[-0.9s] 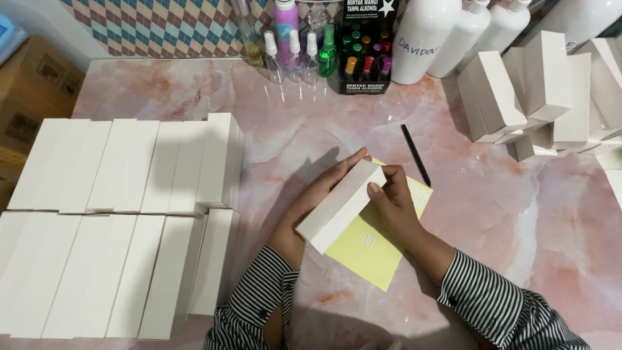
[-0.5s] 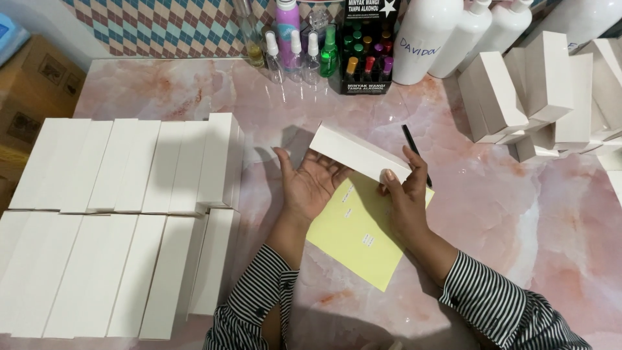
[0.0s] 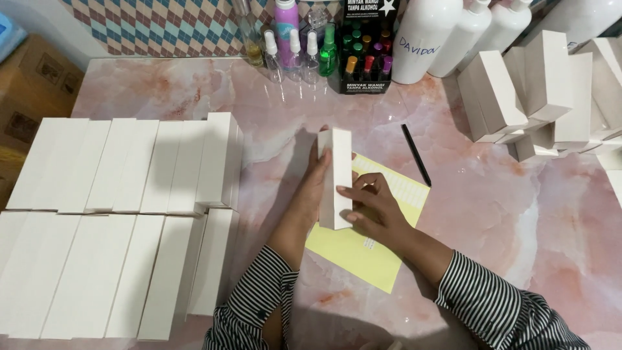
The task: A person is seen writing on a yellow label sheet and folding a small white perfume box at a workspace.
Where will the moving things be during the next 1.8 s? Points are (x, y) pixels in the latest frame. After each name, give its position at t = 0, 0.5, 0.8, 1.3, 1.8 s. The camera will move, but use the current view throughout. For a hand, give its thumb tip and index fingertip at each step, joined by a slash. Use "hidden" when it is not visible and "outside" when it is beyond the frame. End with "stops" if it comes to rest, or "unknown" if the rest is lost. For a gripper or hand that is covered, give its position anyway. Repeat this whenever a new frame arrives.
small white perfume box: (336, 179) (349, 195) (350, 193) (339, 177) (355, 196)
left hand: (326, 149)/(323, 130) (370, 202)/(356, 140) (360, 180)/(355, 148) (332, 149)/(343, 141) (369, 196)/(373, 166)
right hand: (346, 218)/(341, 189) (375, 180)/(380, 152) (371, 183)/(379, 149) (351, 213)/(339, 191) (376, 184)/(389, 149)

